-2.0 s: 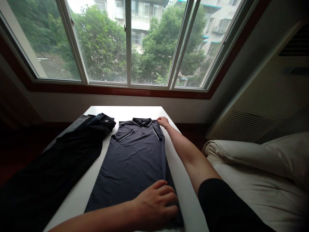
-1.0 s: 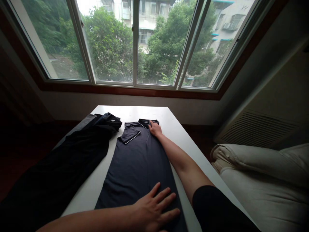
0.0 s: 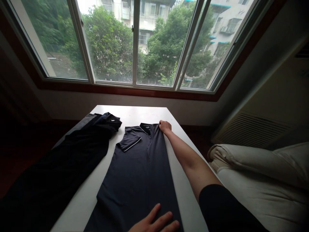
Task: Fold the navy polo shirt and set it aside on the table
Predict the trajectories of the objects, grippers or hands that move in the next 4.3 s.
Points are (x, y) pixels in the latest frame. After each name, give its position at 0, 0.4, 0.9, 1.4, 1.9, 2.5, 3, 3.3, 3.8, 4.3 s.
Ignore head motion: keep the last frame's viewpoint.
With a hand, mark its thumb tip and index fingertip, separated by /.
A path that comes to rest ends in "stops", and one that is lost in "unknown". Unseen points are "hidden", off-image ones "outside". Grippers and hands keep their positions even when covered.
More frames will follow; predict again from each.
navy polo shirt: (141, 166) (139, 168) (142, 164) (148, 165) (147, 162) (153, 164) (159, 165) stops
left hand: outside outside outside/(187, 223) (151, 166)/(153, 164) (129, 134)/(128, 130) (129, 128)/(129, 128) (135, 123)/(136, 121) (146, 124)/(147, 123) (145, 125)/(143, 122) (148, 130)/(148, 128)
right hand: (160, 125)/(159, 125) (153, 129)/(153, 126) (146, 136)/(149, 130) (148, 137)/(147, 136) (104, 227)/(107, 205) (130, 228)/(140, 222) (157, 231)/(150, 220) outside (170, 226)/(162, 228) (168, 212)/(162, 206)

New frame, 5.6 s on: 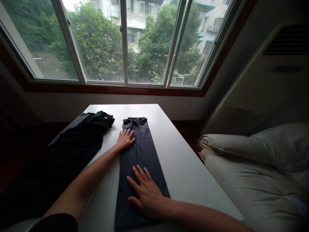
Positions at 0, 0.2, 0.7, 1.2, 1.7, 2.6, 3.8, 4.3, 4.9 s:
navy polo shirt: (139, 158) (133, 163) (132, 164) (132, 158) (132, 158) (132, 156) (136, 155) (137, 155) (132, 159)
left hand: (135, 138)/(134, 131) (131, 143)/(130, 134) (124, 133)/(123, 128) (128, 126)/(125, 122) (120, 126)/(120, 124) (132, 120)/(133, 118) (140, 117)/(140, 118) (146, 122)/(146, 122) (130, 129)/(130, 124)
right hand: (129, 202)/(127, 177) (119, 224)/(117, 192) outside/(108, 211) (125, 220)/(111, 206) (124, 217)/(112, 204) (124, 212)/(113, 201) (128, 213)/(118, 204) (130, 211)/(122, 209) (132, 186)/(127, 169)

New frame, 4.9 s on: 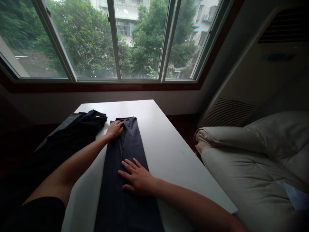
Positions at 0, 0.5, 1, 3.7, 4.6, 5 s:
navy polo shirt: (126, 159) (125, 159) (124, 162) (124, 181) (123, 167) (128, 154)
left hand: (123, 128)/(123, 123) (124, 128)/(121, 122) (119, 135)/(120, 129) (105, 151)/(106, 142) (121, 153)/(119, 143) (122, 142)/(118, 134)
right hand: (123, 188)/(119, 171) (117, 220)/(108, 197) (119, 224)/(108, 206) (136, 144)/(135, 140) (123, 154)/(127, 144) (129, 141)/(133, 133)

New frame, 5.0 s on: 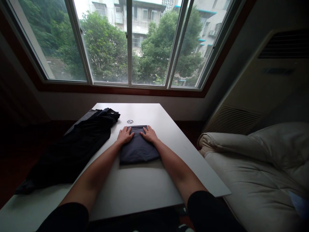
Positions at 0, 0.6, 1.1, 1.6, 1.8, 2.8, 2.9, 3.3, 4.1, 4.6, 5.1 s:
navy polo shirt: (139, 144) (139, 142) (138, 142) (136, 140) (132, 137) (137, 132) (137, 132) (136, 132) (138, 133) stops
left hand: (135, 133)/(131, 127) (130, 135)/(128, 131) (133, 138)/(131, 132) (131, 136)/(129, 130) (124, 131)/(122, 128) (129, 135)/(126, 130) (128, 135)/(125, 130) (126, 133)/(125, 134) (123, 139)/(124, 144) (125, 144)/(131, 143) (121, 141)/(126, 142)
right hand: (140, 132)/(144, 127) (145, 131)/(146, 127) (135, 139)/(136, 132) (145, 133)/(147, 129) (138, 137)/(138, 132) (148, 133)/(149, 129) (148, 132)/(149, 128) (147, 134)/(145, 134) (153, 141)/(149, 143) (155, 140)/(152, 143) (153, 139)/(153, 143)

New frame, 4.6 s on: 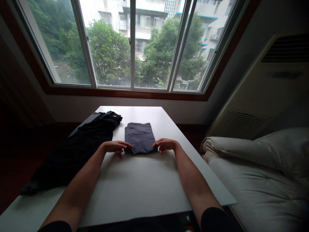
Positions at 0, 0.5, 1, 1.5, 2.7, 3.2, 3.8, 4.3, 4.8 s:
navy polo shirt: (140, 138) (138, 139) (136, 141) (137, 140) (137, 140) (137, 137) (136, 131) stops
left hand: (126, 148)/(133, 148) (123, 145)/(128, 146) (119, 143)/(121, 148) (136, 149)/(132, 155) (126, 154)/(122, 152) (130, 153)/(128, 149) (128, 144)/(129, 141) (129, 139)/(132, 137) (129, 139)/(131, 139)
right hand: (156, 145)/(153, 148) (154, 143)/(155, 148) (142, 145)/(141, 148) (141, 155)/(142, 160) (139, 160)/(142, 158) (139, 152)/(138, 148) (145, 140)/(147, 135) (146, 143)/(144, 135) (149, 140)/(145, 136)

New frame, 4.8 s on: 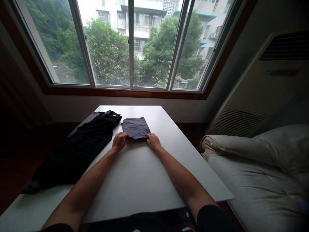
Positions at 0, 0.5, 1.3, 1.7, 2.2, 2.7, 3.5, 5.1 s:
navy polo shirt: (136, 128) (136, 129) (136, 130) (135, 130) (135, 131) (134, 132) (134, 130) (171, 101)
left hand: (129, 138)/(130, 138) (130, 141)/(131, 141) (128, 138)/(129, 137) (127, 139)/(128, 140) (127, 144)/(129, 143) (129, 147)/(127, 149) (136, 145)/(133, 140) (158, 102)/(158, 103)
right hand: (148, 139)/(145, 135) (147, 140)/(145, 135) (145, 141)/(143, 134) (144, 142)/(143, 135) (147, 141)/(143, 136) (149, 141)/(144, 137) (151, 133)/(148, 131) (183, 100)/(183, 101)

